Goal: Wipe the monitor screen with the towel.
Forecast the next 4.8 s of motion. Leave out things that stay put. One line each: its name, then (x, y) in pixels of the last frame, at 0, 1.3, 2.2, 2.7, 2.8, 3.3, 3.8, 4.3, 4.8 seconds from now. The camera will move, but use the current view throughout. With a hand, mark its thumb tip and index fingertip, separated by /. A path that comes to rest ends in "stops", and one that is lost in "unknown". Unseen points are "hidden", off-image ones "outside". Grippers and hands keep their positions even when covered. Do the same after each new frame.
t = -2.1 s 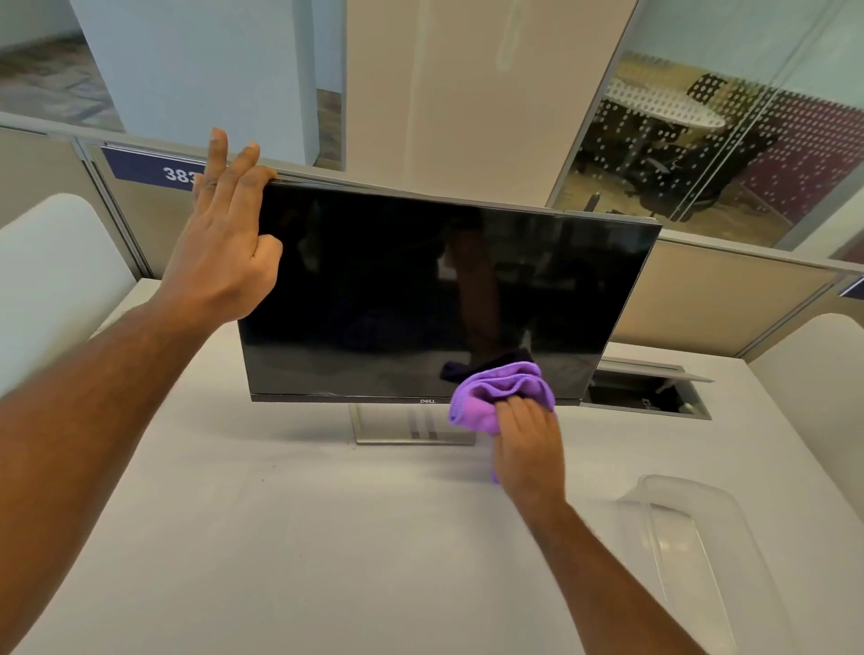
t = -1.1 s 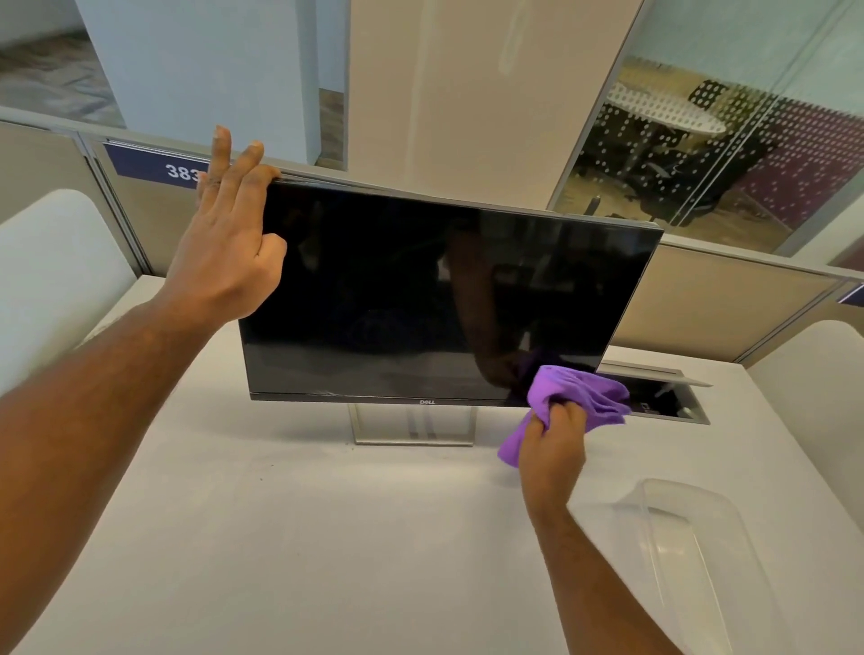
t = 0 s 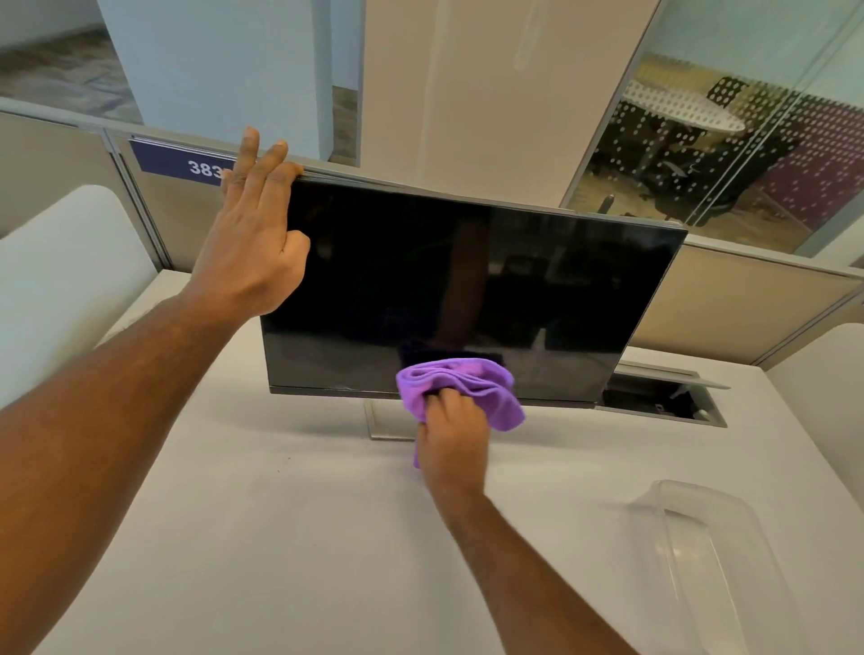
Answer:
purple towel: (460, 389) (328, 386) (303, 385) (277, 428) (296, 443) (439, 458) (529, 389) (478, 399) (361, 389)
right hand: (434, 418)/(430, 404) (309, 426)/(308, 403) (272, 414)/(274, 392) (291, 405)/(293, 392) (325, 421)/(316, 409) (446, 438)/(450, 427) (499, 408)/(507, 395) (465, 414)/(465, 396) (343, 425)/(340, 400)

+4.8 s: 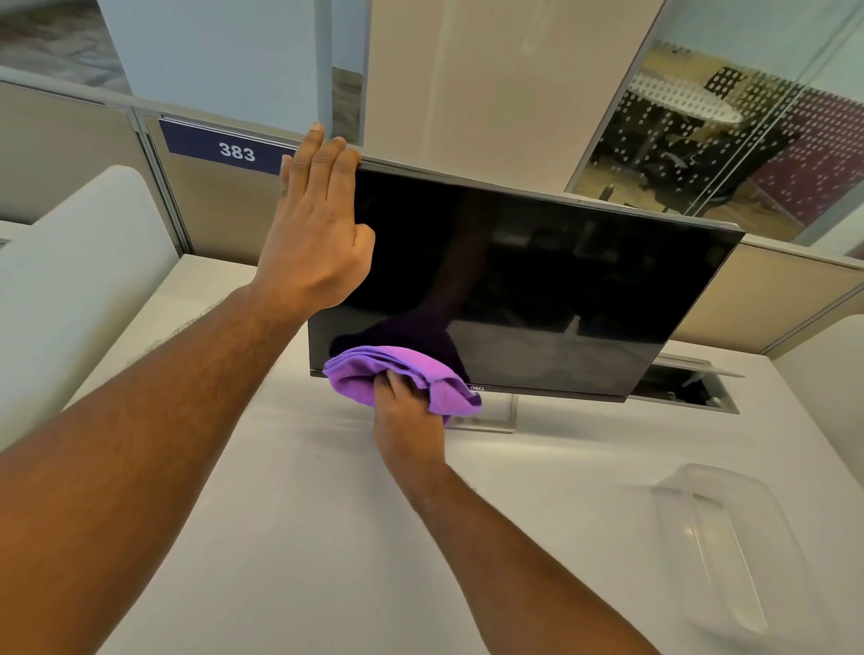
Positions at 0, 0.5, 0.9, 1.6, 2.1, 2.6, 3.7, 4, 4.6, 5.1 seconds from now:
purple towel: (400, 375) (336, 377) (320, 397) (597, 413) (526, 385) (339, 367) (563, 279) (357, 354) (653, 330) (562, 344)
left hand: (353, 222)/(352, 154) (354, 220)/(352, 150) (355, 220)/(353, 149) (354, 218)/(357, 153) (356, 217)/(358, 155) (352, 220)/(352, 151) (355, 206)/(356, 151) (365, 196)/(356, 153) stops
right hand: (383, 411)/(379, 387) (295, 400)/(295, 378) (338, 381)/(327, 374) (617, 393)/(640, 387) (512, 405)/(512, 389) (311, 408)/(308, 372) (478, 260)/(526, 234) (348, 393)/(316, 369) (611, 315)/(649, 300) (510, 352)/(547, 320)

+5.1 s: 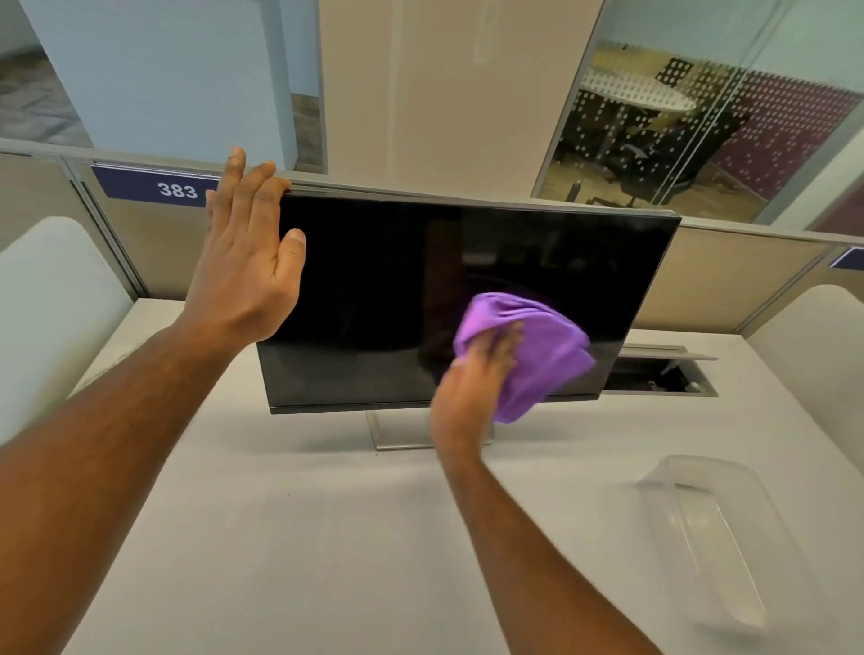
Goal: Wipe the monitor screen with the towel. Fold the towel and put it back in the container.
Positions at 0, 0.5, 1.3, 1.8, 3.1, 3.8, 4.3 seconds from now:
purple towel: (524, 351) (610, 374) (379, 405) (219, 457) (495, 576) (538, 580) (640, 559)
left hand: (293, 227)/(286, 178) (290, 229)/(284, 178) (291, 235)/(282, 179) (289, 236)/(276, 170) (434, 561)/(456, 558) (489, 580)/(483, 557) (564, 526)/(597, 540)
right hand: (474, 364)/(506, 328) (568, 381)/(598, 366) (349, 443)/(380, 408) (213, 486)/(199, 445) (529, 548)/(509, 538) (603, 540)/(581, 524) (713, 524)/(702, 535)

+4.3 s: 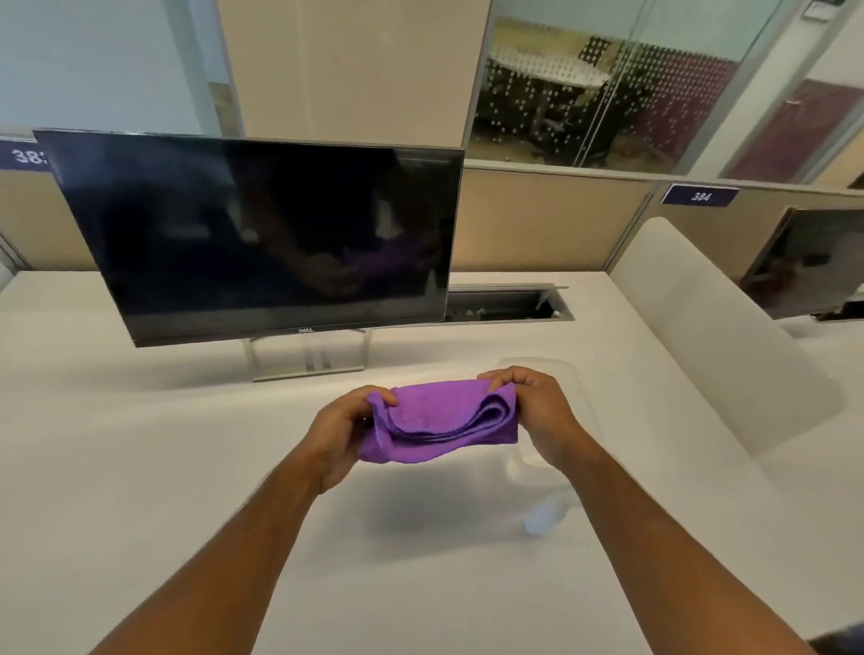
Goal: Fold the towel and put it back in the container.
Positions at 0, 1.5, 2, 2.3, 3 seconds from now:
purple towel: (439, 420) (535, 407) (542, 404) stops
small white spray bottle: (547, 515) (547, 515) (547, 515) (547, 515) (564, 440)
left hand: (377, 402)/(397, 405) (531, 400)/(523, 383) (502, 478)/(527, 431) (502, 492)/(529, 439) (498, 496)/(530, 440)
right hand: (499, 389)/(483, 395) (545, 399)/(552, 385) (581, 479)/(577, 465) (527, 520)/(557, 490) (564, 431)/(569, 431)

